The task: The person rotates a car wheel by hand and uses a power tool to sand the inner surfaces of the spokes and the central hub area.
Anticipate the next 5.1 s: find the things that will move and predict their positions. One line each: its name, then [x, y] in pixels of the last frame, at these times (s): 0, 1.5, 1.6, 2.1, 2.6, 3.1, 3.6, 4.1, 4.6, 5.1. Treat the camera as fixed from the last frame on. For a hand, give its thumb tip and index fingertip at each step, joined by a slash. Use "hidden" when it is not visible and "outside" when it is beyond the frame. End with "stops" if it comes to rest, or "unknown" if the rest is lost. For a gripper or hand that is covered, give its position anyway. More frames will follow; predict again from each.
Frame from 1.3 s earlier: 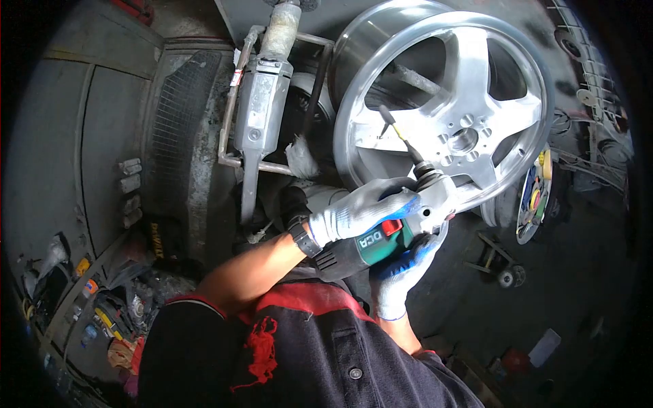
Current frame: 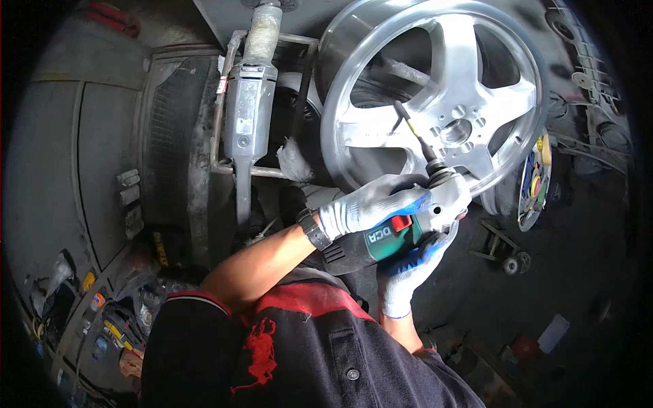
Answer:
green angle grinder with sanding bit: [403, 228] [388, 237] [389, 236] [345, 262] [381, 248] [350, 310] [353, 345] [372, 339] [423, 361] [496, 341]
left hand: [423, 196]/[427, 181] [414, 208]/[420, 202] [417, 208]/[421, 205] [368, 235]/[376, 220] [416, 225]/[404, 216] [371, 316]/[388, 263] [311, 369]/[322, 334] [352, 365]/[358, 343] [394, 379]/[399, 355] [345, 182]/[310, 137]
right hand: [442, 234]/[450, 207] [432, 249]/[430, 217] [433, 249]/[431, 216] [393, 273]/[388, 230] [429, 259]/[416, 215] [380, 323]/[380, 283] unknown

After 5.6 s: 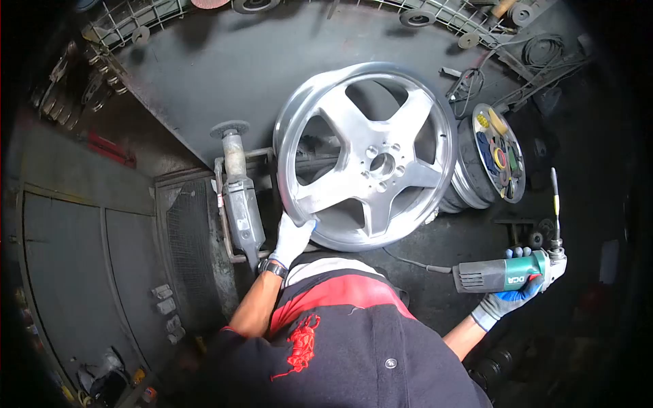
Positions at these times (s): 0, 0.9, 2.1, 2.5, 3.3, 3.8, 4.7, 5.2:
silver five-spoke car wheel: [371, 158] [376, 139] [376, 151] stops
green angle grinder with sanding bit: [522, 271] [465, 212] [422, 208] [421, 214] [427, 209] [432, 200] [433, 203] [427, 216]
left hand: [314, 219]/[303, 200] [295, 135]/[289, 115] [445, 176]/[421, 181] [440, 178]/[413, 180] [443, 174]/[414, 182] [449, 166]/[420, 176] [448, 169]/[421, 178] [438, 178]/[411, 184]
right hand: [541, 281]/[537, 248] [481, 204]/[479, 194] [449, 183]/[434, 172] [446, 188]/[427, 179] [449, 183]/[428, 175] [453, 171]/[435, 162] [453, 173]/[436, 162] [447, 184]/[427, 175]

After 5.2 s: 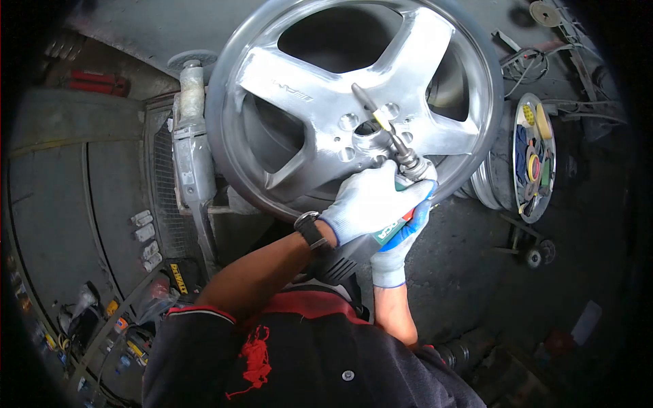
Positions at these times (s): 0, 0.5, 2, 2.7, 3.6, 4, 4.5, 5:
green angle grinder with sanding bit: [388, 224] [399, 216] [401, 212] [373, 222] [382, 225] [372, 234] [382, 228] [351, 236]
left hand: [421, 187]/[389, 173] [436, 185]/[398, 172] [440, 181]/[404, 170] [405, 190]/[369, 175] [421, 189]/[396, 179] [409, 196]/[412, 186] [429, 193]/[420, 194] [386, 199]/[364, 194]
right hand: [431, 198]/[414, 169] [437, 192]/[424, 167] [439, 191]/[421, 164] [402, 194]/[388, 170] [429, 203]/[414, 175] [408, 214]/[412, 195] [427, 213]/[412, 190] [388, 215]/[372, 193]

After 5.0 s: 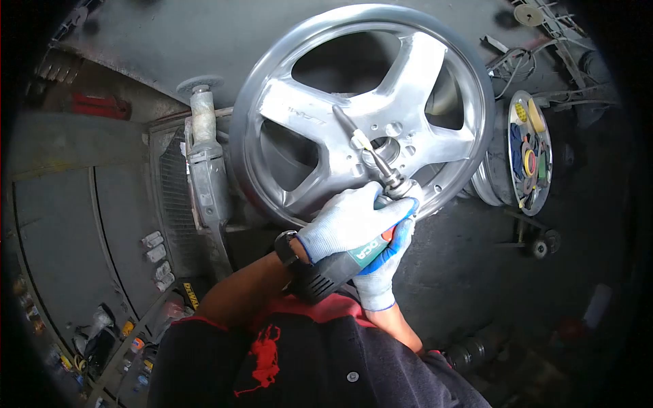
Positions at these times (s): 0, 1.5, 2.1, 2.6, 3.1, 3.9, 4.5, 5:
green angle grinder with sanding bit: [370, 243] [330, 221] [337, 227] [347, 230] [350, 233] [359, 240] [361, 242] [352, 242]
left hand: [400, 206]/[378, 203] [358, 183]/[334, 181] [369, 198]/[339, 184] [374, 200]/[347, 185] [377, 192]/[368, 188] [389, 208]/[371, 201] [390, 214]/[356, 201] [382, 226]/[361, 201]
right hand: [402, 220]/[386, 202] [352, 198]/[337, 178] [377, 202]/[359, 181] [361, 202]/[357, 186] [375, 211]/[355, 194] [391, 222]/[378, 202] [376, 213]/[370, 193] [385, 216]/[371, 195]

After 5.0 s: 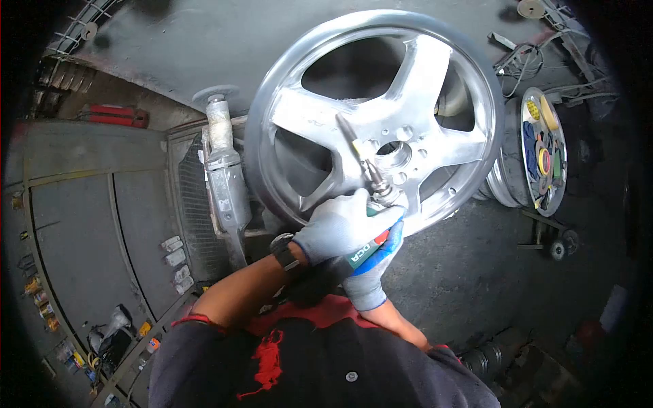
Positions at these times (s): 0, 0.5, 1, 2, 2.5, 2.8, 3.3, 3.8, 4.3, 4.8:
green angle grinder with sanding bit: [364, 245] [409, 237] [462, 198] [509, 161] [501, 190] [521, 154] [503, 185] [489, 195] [486, 197] [471, 207]
left hand: [393, 229]/[373, 204] [441, 200]/[419, 196] [497, 147]/[477, 165] [521, 108]/[500, 116] [503, 144]/[491, 133] [523, 101]/[518, 95] [508, 139]/[502, 106] [498, 156]/[498, 123] [496, 152]/[485, 151] [484, 161]/[479, 148]
right hand: [397, 219]/[382, 198] [449, 211]/[434, 187] [506, 167]/[490, 142] [536, 120]/[510, 99] [520, 155]/[508, 131] [535, 119]/[524, 98] [506, 163]/[527, 121] [491, 177]/[523, 140] [506, 167]/[490, 146] [487, 180]/[487, 148]

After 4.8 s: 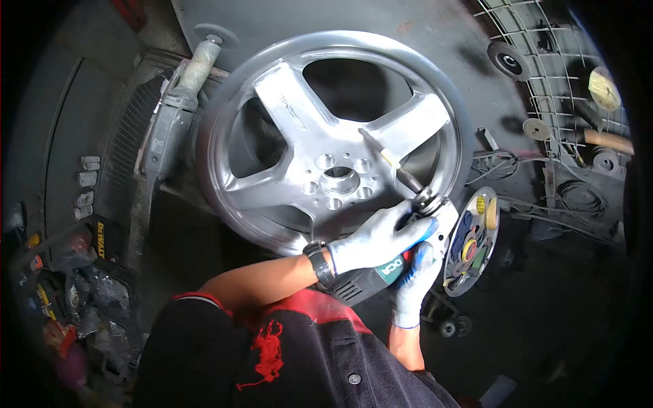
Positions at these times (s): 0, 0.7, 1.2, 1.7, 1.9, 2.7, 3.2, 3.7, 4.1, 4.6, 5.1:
silver five-spoke car wheel: [336, 153] [336, 153] [339, 156] [345, 154] [350, 152] [315, 169] stops
green angle grinder with sanding bit: [398, 259] [461, 312] [468, 335] [448, 350] [441, 344] [439, 332] [439, 333] [441, 334] [433, 334] [432, 337] [424, 338]
left hand: [430, 224]/[428, 212] [389, 352]/[385, 312] [225, 156]/[219, 122] [245, 105]/[264, 75] [282, 53]/[309, 23] [478, 323]/[468, 300] [480, 314]/[469, 293] [485, 310]/[465, 289] [464, 309]/[456, 284] [463, 313]/[462, 286] [458, 315]/[454, 287]
right hand: [425, 241]/[434, 215] [489, 336]/[488, 275] [495, 358]/[501, 306] [471, 370]/[476, 327] [471, 367]/[472, 321] [474, 334]/[474, 306] [485, 328]/[479, 297] [481, 326]/[475, 296] [478, 313]/[465, 286] [475, 328]/[470, 292] [462, 328]/[464, 295]

